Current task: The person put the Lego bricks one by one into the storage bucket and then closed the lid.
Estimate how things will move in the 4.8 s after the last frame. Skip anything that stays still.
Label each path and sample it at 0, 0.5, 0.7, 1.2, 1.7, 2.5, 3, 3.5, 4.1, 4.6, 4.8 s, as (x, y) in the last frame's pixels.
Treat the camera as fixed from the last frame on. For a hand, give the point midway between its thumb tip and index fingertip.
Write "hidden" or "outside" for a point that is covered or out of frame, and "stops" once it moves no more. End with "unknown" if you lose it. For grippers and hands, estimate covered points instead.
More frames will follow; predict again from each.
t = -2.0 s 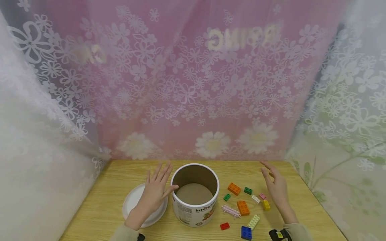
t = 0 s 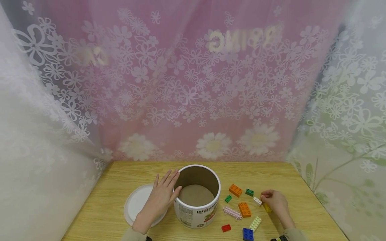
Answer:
small pink Lego brick: (264, 196) (262, 189) (259, 186) (248, 179) (231, 174) (204, 171) (197, 176) (196, 191) hidden hidden hidden
right hand: (265, 196) (260, 187) (256, 184) (247, 178) (231, 173) (204, 170) (198, 174) (198, 173) (201, 168) (217, 164) (227, 164)

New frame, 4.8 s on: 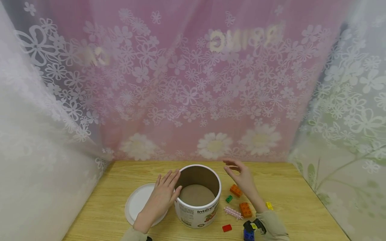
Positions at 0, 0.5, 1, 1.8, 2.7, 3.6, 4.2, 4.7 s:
dark green Lego brick: (250, 192) (250, 192) (250, 192) (250, 191) (244, 178) (229, 170) (211, 168) (202, 170)
right hand: (228, 164) (245, 171) (248, 179) (251, 190) (244, 177) (230, 169) (212, 168) (202, 171)

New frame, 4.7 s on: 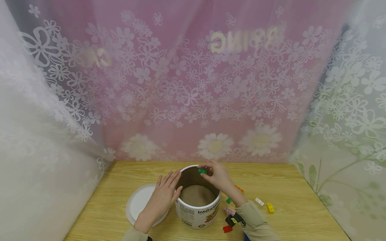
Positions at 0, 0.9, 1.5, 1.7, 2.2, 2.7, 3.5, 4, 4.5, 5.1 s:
yellow Lego brick: (270, 208) (270, 208) (270, 208) (270, 208) (270, 208) (270, 208) (270, 208) (270, 208) (270, 206) (271, 197)
right hand: (203, 172) (199, 176) (200, 172) (202, 170) (211, 168) (231, 169) (263, 185) (267, 201) (269, 206) (269, 195)

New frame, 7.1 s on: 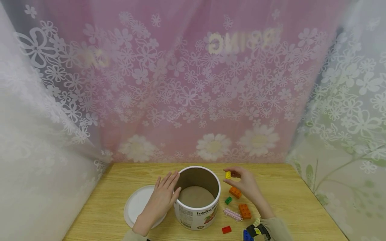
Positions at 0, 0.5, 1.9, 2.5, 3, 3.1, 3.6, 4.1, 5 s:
yellow Lego brick: (229, 175) (212, 172) (187, 197) stops
right hand: (228, 175) (211, 173) (200, 176) (208, 171) (227, 169) (232, 170) (249, 181) (256, 193) (256, 198)

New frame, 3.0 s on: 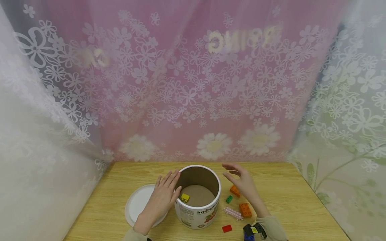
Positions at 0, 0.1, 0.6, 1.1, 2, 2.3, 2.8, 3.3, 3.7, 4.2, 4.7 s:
white Lego brick: (258, 200) (258, 200) (258, 200) (258, 199) (257, 198) (256, 193) (251, 185) (244, 180) (235, 176) (220, 173) (205, 174)
right hand: (227, 168) (233, 169) (249, 180) (256, 193) (257, 197) (256, 192) (251, 184) (244, 178) (235, 174) (219, 173) (205, 174)

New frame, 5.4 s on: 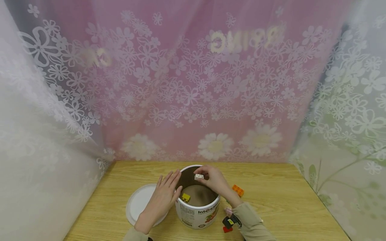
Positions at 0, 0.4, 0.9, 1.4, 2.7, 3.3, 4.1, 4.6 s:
white Lego brick: (199, 176) (200, 188) stops
orange Lego brick: (238, 191) (238, 191) (238, 191) (238, 191) (238, 191) (237, 190) (237, 176) (234, 173)
right hand: (200, 176) (200, 174) (206, 170) (223, 165) (239, 185) (240, 188) (239, 174) (235, 171)

